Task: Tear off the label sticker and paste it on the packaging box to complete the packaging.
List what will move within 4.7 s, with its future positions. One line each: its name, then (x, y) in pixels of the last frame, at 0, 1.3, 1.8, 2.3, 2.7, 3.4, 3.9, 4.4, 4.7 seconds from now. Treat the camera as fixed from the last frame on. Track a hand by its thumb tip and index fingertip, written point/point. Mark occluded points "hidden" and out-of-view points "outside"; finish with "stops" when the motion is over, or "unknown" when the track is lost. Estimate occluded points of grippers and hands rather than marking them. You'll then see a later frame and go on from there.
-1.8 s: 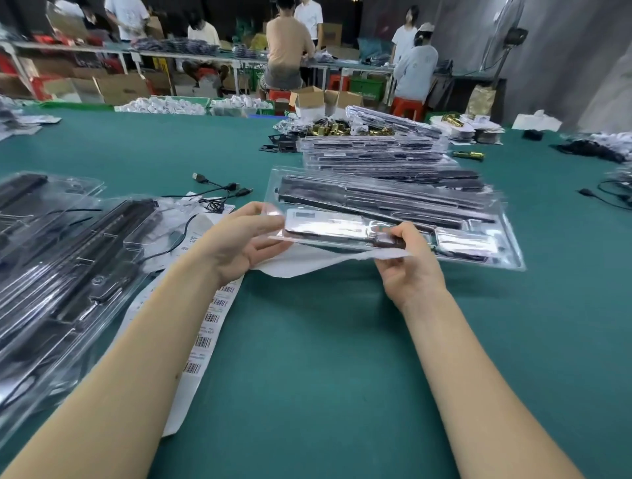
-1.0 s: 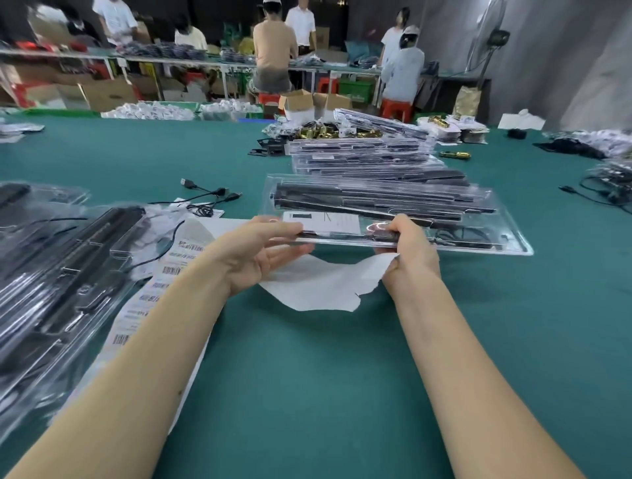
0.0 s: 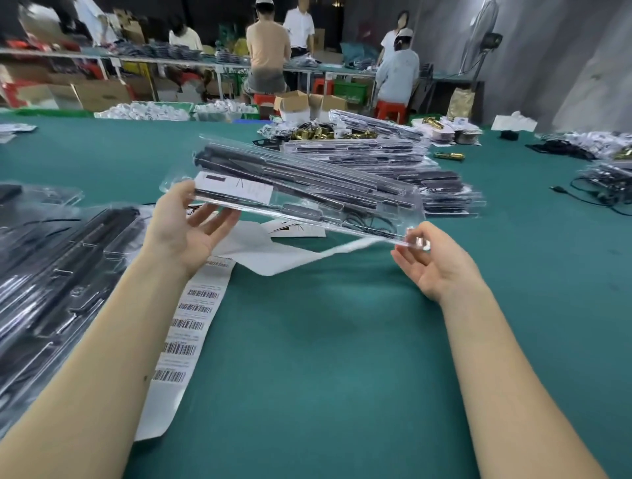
clear plastic blister package with black parts: (301, 193) (282, 161) (376, 216) (366, 252) stops
long white sheet of barcode labels: (200, 301) (200, 301) (200, 301) (198, 299) (199, 301) (235, 298) (235, 295) stops
small white barcode sticker: hidden hidden hidden hidden hidden (284, 262) (289, 253) stops
left hand: (209, 186)/(211, 186) (285, 185)/(287, 205) (282, 217)/(275, 229) (241, 223)/(262, 223) (248, 229)/(265, 231) (269, 233)/(277, 234) (272, 225)/(280, 224) stops
right hand: (404, 238)/(408, 237) (323, 159)/(307, 149) (388, 231)/(386, 220) (381, 251)/(385, 266) (248, 285)/(263, 235) (379, 186)/(381, 175) (284, 202)/(279, 198) (289, 236)/(281, 232) (274, 250)/(268, 246)

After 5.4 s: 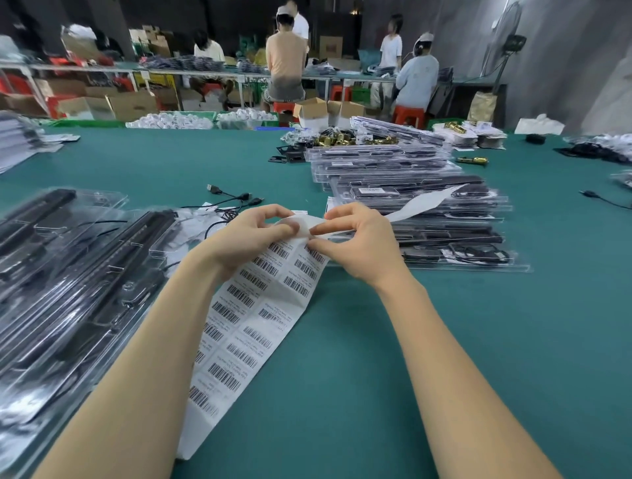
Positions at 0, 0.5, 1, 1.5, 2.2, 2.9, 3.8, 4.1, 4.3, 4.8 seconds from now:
long white sheet of barcode labels: (269, 286) (270, 290) (249, 271) (286, 263) (224, 241) (221, 241) (211, 243) (218, 242) stops
small white barcode sticker: (315, 252) (316, 254) (355, 191) (361, 231) (359, 239) (349, 243) (356, 231) (355, 236) (353, 238) (355, 241)
left hand: (298, 227)/(301, 226) (299, 229)/(302, 229) (219, 223)/(250, 212) (255, 211)/(241, 169) (303, 254)/(295, 255) (329, 247)/(317, 256) (331, 250)/(327, 235) (339, 258)/(343, 232) (338, 258)/(345, 230) (338, 257)/(348, 243)
right hand: (303, 239)/(308, 231) (303, 238)/(305, 235) (365, 182)/(369, 178) (370, 230)/(369, 217) (371, 230)/(368, 231) (354, 241)/(359, 238) (367, 223)/(368, 225) (364, 229)/(366, 231) (362, 230)/(364, 233) (361, 233)/(362, 235)

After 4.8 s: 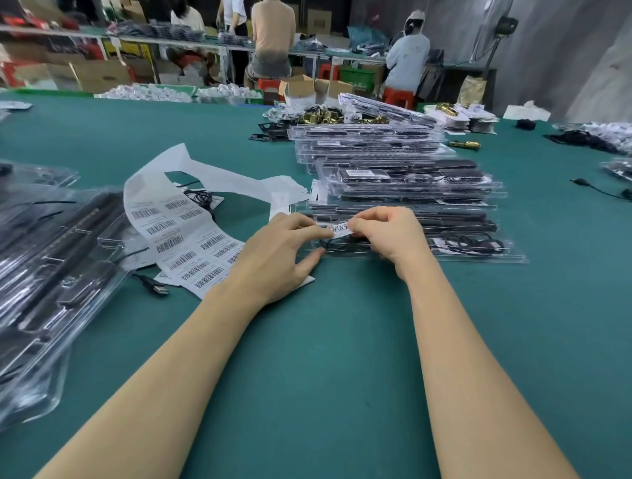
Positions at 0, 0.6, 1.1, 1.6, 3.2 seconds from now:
clear plastic blister package with black parts: (431, 234) (431, 234) (431, 234) (431, 234) (411, 154)
long white sheet of barcode labels: (178, 230) (178, 230) (178, 230) (185, 225) (294, 272)
small white barcode sticker: (341, 229) (343, 234) (336, 235) (347, 234) (359, 161)
left hand: (322, 247)/(333, 231) (324, 250)/(332, 237) (316, 245)/(332, 235) (307, 210)/(295, 222) (335, 165)/(326, 171)
right hand: (348, 220)/(349, 223) (358, 220)/(359, 220) (345, 246)/(343, 228) (359, 233)/(359, 234) (353, 232)/(373, 259)

